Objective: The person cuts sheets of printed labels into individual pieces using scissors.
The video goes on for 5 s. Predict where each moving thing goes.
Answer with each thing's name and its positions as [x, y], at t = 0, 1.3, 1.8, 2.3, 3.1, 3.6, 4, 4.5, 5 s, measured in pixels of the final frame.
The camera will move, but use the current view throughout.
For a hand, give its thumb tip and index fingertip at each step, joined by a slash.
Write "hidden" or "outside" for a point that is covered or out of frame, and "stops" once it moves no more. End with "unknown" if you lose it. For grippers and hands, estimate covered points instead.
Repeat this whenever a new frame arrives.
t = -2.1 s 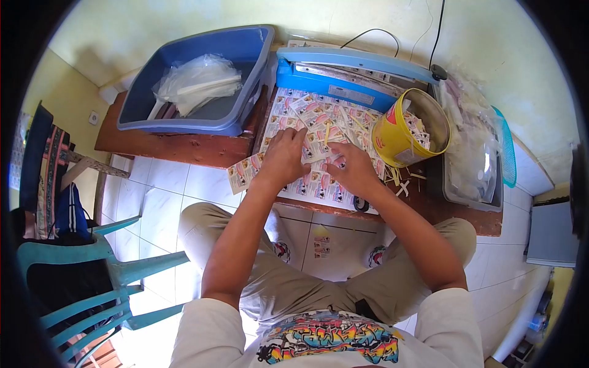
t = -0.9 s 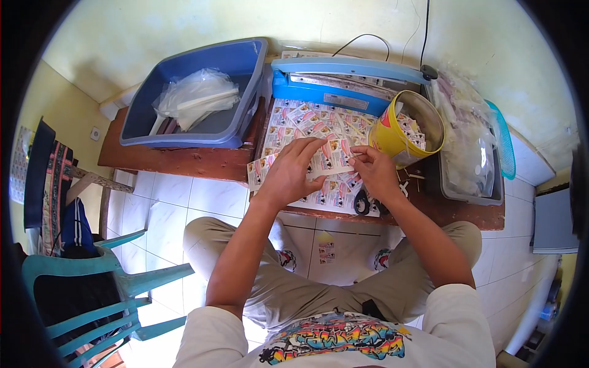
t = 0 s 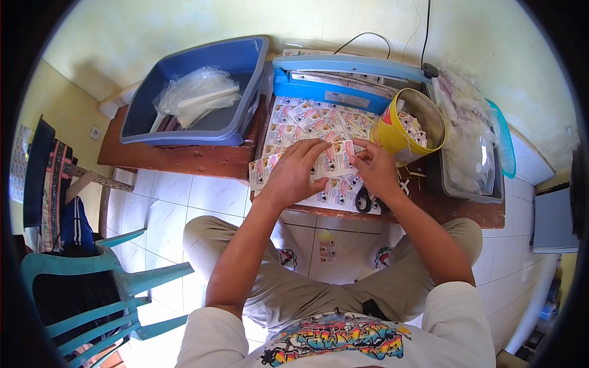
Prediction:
black-handled scissors: [365, 193] [365, 193] [369, 186] [374, 183] [366, 181] [360, 177] stops
long strip of printed labels: [304, 166] [299, 163] [306, 171] [304, 169] [315, 155] stops
left hand: [323, 181]/[329, 144] [312, 176]/[313, 140] [321, 179]/[321, 146] [323, 176]/[318, 146] [338, 160]/[336, 141] stops
right hand: [350, 159]/[352, 143] [360, 162]/[358, 153] [368, 200]/[367, 173] [369, 196]/[374, 162] [358, 208]/[362, 170] [356, 204]/[359, 166] stops

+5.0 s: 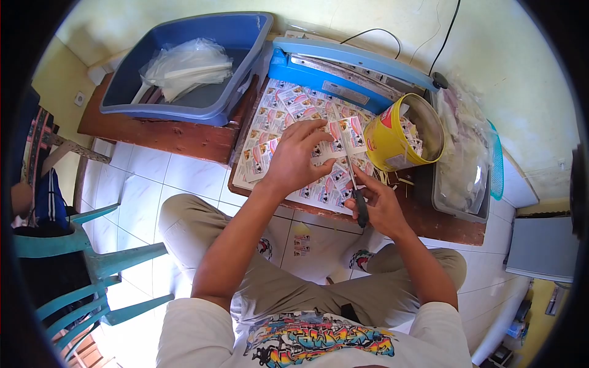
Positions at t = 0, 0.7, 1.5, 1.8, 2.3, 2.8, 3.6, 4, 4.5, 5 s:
black-handled scissors: [354, 183] [355, 181] [354, 178] [355, 180] [354, 180] [351, 177] [333, 171] [333, 174] [340, 187] [340, 187]
long strip of printed labels: [304, 148] [303, 148] [302, 148] [303, 149] [304, 150] [284, 158] [268, 166] [262, 169] stops
left hand: [330, 161]/[328, 139] [330, 159]/[330, 138] [329, 162]/[330, 143] [330, 162]/[329, 142] [329, 163]/[328, 143] [322, 160]/[321, 140] [317, 155]/[312, 126] [325, 151]/[329, 135] [337, 154]/[342, 141] [330, 158]/[328, 149]
right hand: [343, 205]/[352, 165] [343, 205]/[352, 164] [343, 202]/[352, 163] [343, 202]/[352, 162] [342, 203]/[351, 164] [340, 196]/[349, 160] [338, 200]/[335, 167] [340, 200]/[335, 168] [354, 172]/[356, 155] [343, 162]/[352, 151]

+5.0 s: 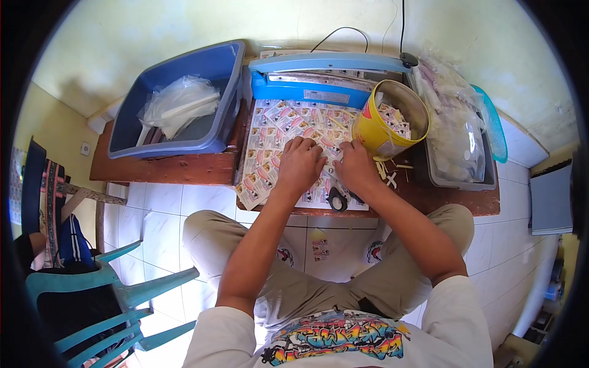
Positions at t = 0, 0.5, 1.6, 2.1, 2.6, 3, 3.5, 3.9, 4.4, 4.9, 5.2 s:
black-handled scissors: [337, 186] [337, 186] [332, 179] [331, 173] [341, 174] stops
small printed label piece: [332, 155] [322, 154] [302, 163] [305, 143] [305, 130] [312, 133] stops
left hand: [323, 160]/[319, 152] [318, 158]/[318, 144] [301, 172]/[296, 160] [303, 161]/[300, 149] [304, 150]/[303, 136] [316, 155]/[317, 139] [318, 157]/[320, 142] unknown
right hand: [336, 162]/[344, 150] [333, 150]/[335, 145] [337, 188]/[338, 165] [339, 198]/[335, 160] [333, 199]/[338, 159] [333, 195]/[336, 159] stops

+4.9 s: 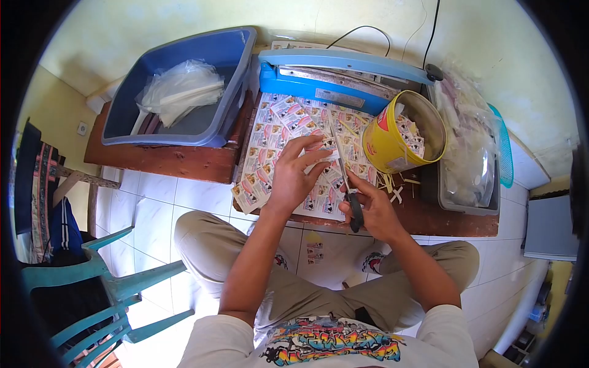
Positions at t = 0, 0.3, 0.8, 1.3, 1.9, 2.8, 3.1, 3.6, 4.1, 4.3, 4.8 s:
black-handled scissors: [347, 185] [347, 186] [347, 185] [348, 184] [349, 179] [352, 198] [352, 198] [352, 198] [348, 195] [346, 191] [359, 192]
small printed label piece: [326, 149] [326, 149] [327, 149] [326, 150] [326, 156] [343, 174] [348, 162] [340, 177] [338, 173] [340, 173] [326, 163]
left hand: [326, 165]/[331, 151] [326, 166]/[331, 151] [327, 166]/[331, 151] [325, 165]/[327, 150] [323, 170]/[329, 153] [334, 188]/[345, 179] [333, 177]/[340, 156] [338, 173]/[339, 165] [337, 172]/[337, 166] [340, 172]/[340, 166] [333, 168]/[329, 159]
right hand: [337, 207]/[345, 170] [338, 207]/[346, 170] [338, 207]/[345, 169] [338, 204]/[346, 169] [352, 209]/[350, 174] [350, 174]/[352, 171] [355, 167]/[355, 164] [346, 177]/[347, 175] [349, 212]/[355, 186] [348, 211]/[353, 180] [350, 220]/[362, 175]

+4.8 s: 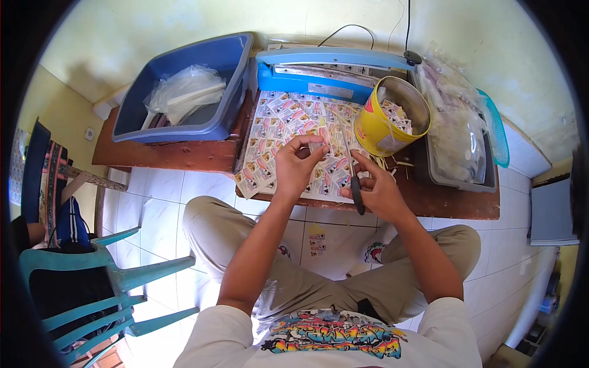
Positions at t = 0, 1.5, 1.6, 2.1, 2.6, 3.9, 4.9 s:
small printed label piece: [318, 144] [326, 135] [326, 135] [327, 137] [327, 138] [330, 142] [331, 143]

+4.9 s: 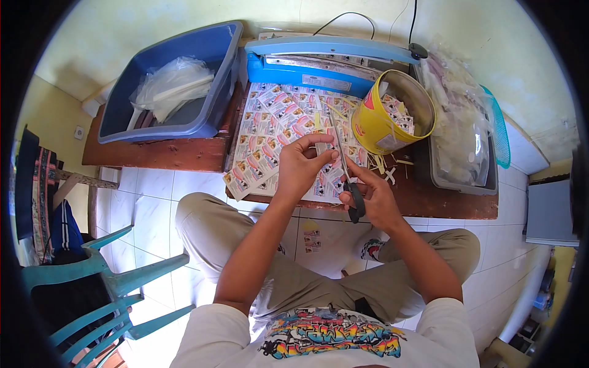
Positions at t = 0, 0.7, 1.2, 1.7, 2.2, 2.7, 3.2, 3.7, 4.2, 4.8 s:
black-handled scissors: [347, 176] [347, 175] [347, 175] [346, 175] [349, 171] [350, 162] [348, 169] [346, 171] [348, 170] [345, 184]
small printed label piece: [327, 143] [327, 142] [327, 142] [327, 143] [323, 142] [318, 145] [313, 147] [312, 150] [315, 152] [317, 153]
left hand: [336, 154]/[331, 140] [338, 154]/[332, 140] [338, 154]/[333, 140] [339, 155]/[334, 140] [332, 152]/[329, 138] [325, 148]/[327, 139] [320, 150]/[323, 141] [326, 153]/[323, 145] stops
right hand: [338, 197]/[345, 157] [337, 196]/[345, 156] [337, 199]/[344, 156] [337, 199]/[346, 155] [337, 191]/[347, 154] [353, 192]/[349, 159] [353, 188]/[347, 159] [347, 195]/[348, 162] [352, 192]/[352, 160] [340, 168]/[342, 142]

